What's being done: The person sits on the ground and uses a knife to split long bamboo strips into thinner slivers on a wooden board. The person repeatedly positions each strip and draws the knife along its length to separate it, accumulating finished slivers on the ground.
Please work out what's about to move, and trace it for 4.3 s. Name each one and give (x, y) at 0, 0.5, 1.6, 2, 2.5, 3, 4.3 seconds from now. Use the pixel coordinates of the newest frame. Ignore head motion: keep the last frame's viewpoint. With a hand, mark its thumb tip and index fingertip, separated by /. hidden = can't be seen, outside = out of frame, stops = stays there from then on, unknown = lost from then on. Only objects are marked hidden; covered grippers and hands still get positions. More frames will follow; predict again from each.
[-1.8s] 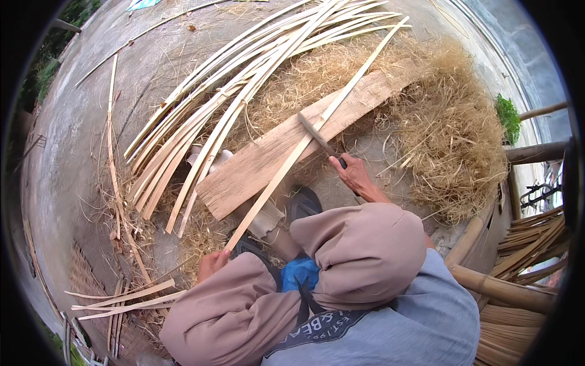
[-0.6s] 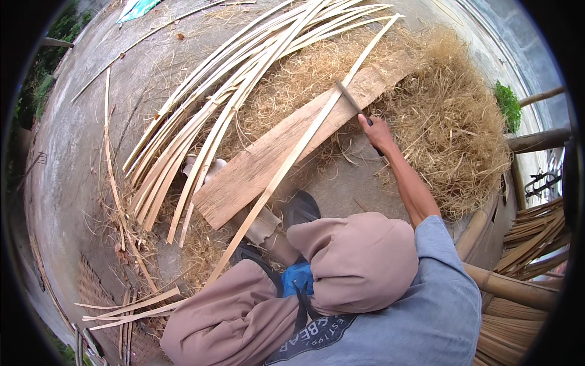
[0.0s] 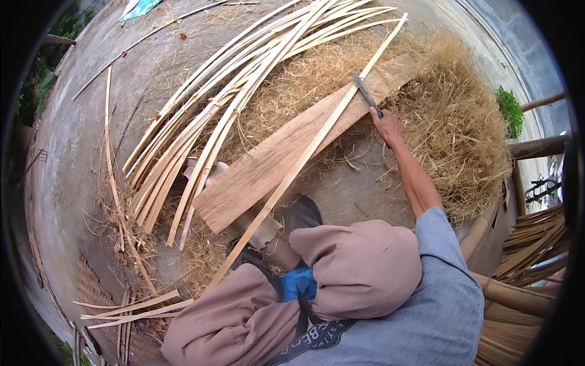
knife with black handle: (372, 102) (373, 104) (306, 151) (263, 221) (280, 189) (268, 223) (275, 214)
long bamboo strip: (314, 145) (302, 159) (298, 138) (304, 132) (304, 132) (308, 124) (303, 130)
left hand: (219, 278)/(221, 287) (199, 292)/(201, 299) (229, 246)/(228, 235) (241, 233)/(242, 242) (235, 241)/(237, 255) (244, 228)/(247, 248) (244, 240)/(241, 232)
right hand: (368, 110)/(378, 121) (370, 112)/(374, 128) (326, 154)/(342, 162) (287, 214)/(301, 209) (305, 180)/(322, 179) (294, 210)/(311, 207) (301, 204)/(319, 203)

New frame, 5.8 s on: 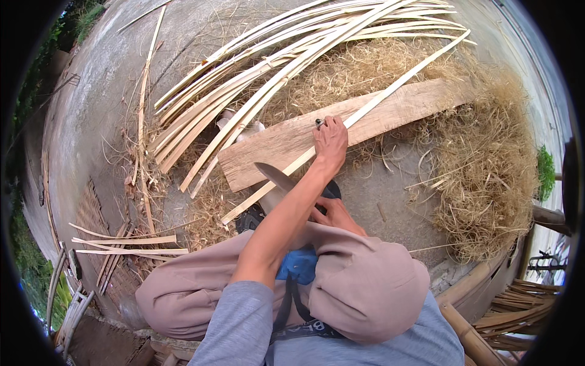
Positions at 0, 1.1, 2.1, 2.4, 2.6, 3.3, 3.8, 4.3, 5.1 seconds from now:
knife with black handle: (283, 181) (265, 181) (293, 159) (283, 167) (277, 175) (301, 151) (291, 165) (302, 151) (298, 153)
long bamboo strip: (353, 120) (339, 113) (335, 109) (350, 97) (351, 97) (347, 101) stops
left hand: (343, 135)/(333, 127) (355, 104)/(350, 106) (354, 124)/(324, 99) (373, 139)/(344, 91) (373, 139)/(345, 94) (372, 135)/(346, 92) stops
right hand: (308, 203)/(310, 207) (283, 202)/(288, 187) (303, 183)/(305, 186) (297, 188)/(303, 174) (293, 195)/(297, 181) (287, 200)/(294, 198) (301, 193)/(304, 187) (294, 196)/(297, 187) (286, 209)/(287, 197)

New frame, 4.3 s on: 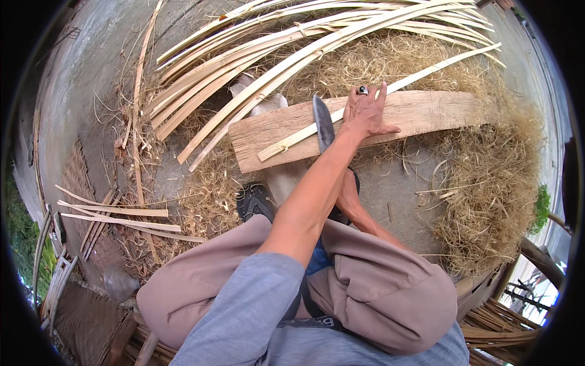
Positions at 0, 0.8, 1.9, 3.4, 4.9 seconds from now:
knife with black handle: (326, 135) (321, 136) (288, 155) (277, 165) (323, 122)
long bamboo strip: (381, 92) (380, 92) (371, 87) (370, 87) (366, 81)
left hand: (400, 136)/(382, 82) (400, 133)/(381, 83) (375, 90)/(368, 88) (375, 90)/(366, 88) (354, 82)/(356, 95)
right hand: (311, 183)/(313, 173) (299, 196)/(300, 181) (310, 186)/(309, 179) (300, 191)/(300, 185) (326, 162)/(325, 160)

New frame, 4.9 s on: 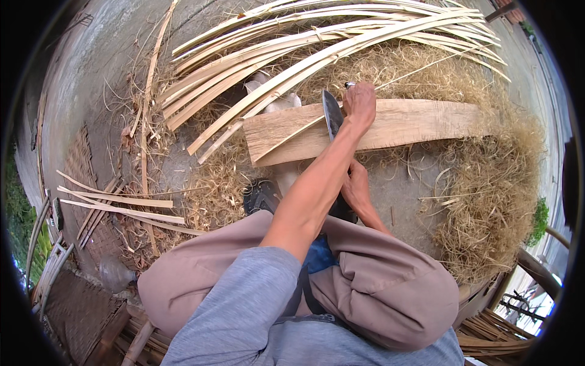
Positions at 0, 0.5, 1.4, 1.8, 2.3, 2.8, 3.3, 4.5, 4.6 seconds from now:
knife with black handle: (335, 124) (310, 138) (272, 169) (314, 132) (298, 142) (325, 158) (351, 136) (341, 155) (327, 168)
long bamboo strip: (378, 88) (376, 88) (376, 88) (376, 88) (376, 86) (383, 90) (374, 94) (399, 105) (399, 106)
left hand: (366, 88)/(367, 100) (364, 92)/(368, 102) (377, 94)/(367, 97) (379, 94)/(367, 96) (375, 93)/(366, 98) (362, 84)/(354, 79) (260, 155)/(259, 170) (301, 166)/(298, 180) (299, 167)/(296, 181)
right hand: (336, 162)/(334, 161) (314, 180)/(314, 175) (300, 191)/(300, 181) (304, 188)/(305, 179) (307, 187)/(306, 177) (332, 183)/(333, 180) (364, 169)/(374, 152) (353, 181)/(364, 186) (349, 184)/(361, 188)

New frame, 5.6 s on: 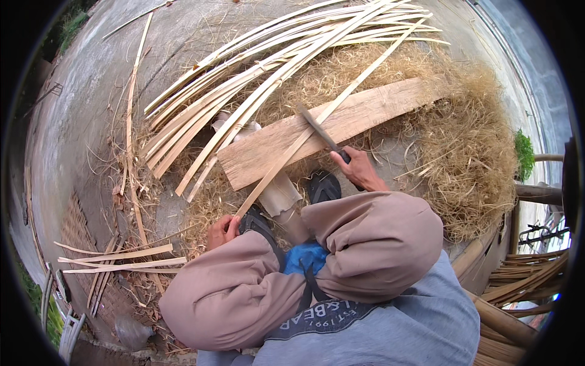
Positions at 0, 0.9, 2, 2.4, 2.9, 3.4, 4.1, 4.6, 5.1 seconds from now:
knife with black handle: (327, 140) (358, 123) (308, 150) (315, 162) (375, 119) (325, 154) (385, 120) (331, 141) (340, 138)
long bamboo strip: (324, 115) (325, 117) (335, 107) (341, 111) (315, 142) (323, 133) (303, 150) stops
left hand: (237, 220)/(236, 227) (237, 226)/(234, 224) (250, 198)/(250, 210) (239, 211)/(234, 231) (202, 244)/(201, 256) (218, 227)/(212, 240) (205, 237)/(202, 241) (248, 201)/(246, 192) (251, 204)/(247, 195)
right hand: (335, 155)/(347, 164) (362, 134)/(371, 145) (324, 168)/(337, 173) (342, 163)/(356, 169) (367, 135)/(375, 149) (348, 155)/(362, 164) (377, 130)/(381, 148) (343, 157)/(354, 164) (348, 159)/(358, 165)

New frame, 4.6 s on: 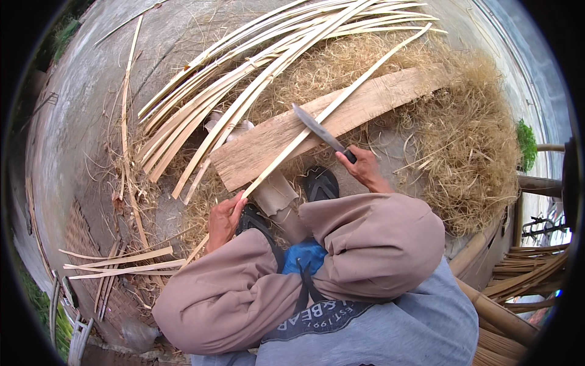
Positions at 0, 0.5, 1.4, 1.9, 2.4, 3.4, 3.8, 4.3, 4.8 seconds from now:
knife with black handle: (325, 136) (334, 133) (349, 114) (293, 175) (292, 189) (297, 160) (382, 113) (390, 108) (368, 111)
left hand: (242, 202)/(241, 193) (246, 205)/(241, 196) (253, 199)/(248, 186) (253, 201)/(253, 195) (250, 200)/(249, 191) (237, 214)/(230, 224) (242, 208)/(234, 216) (238, 213)/(229, 223) (206, 247)/(200, 239)
right hand: (338, 152)/(350, 159) (344, 154)/(355, 160) (359, 128)/(372, 139) (313, 190)/(324, 186) (321, 184)/(335, 182) (318, 173)/(331, 175) (373, 128)/(383, 143) (384, 118)/(392, 136) (365, 125)/(375, 139)

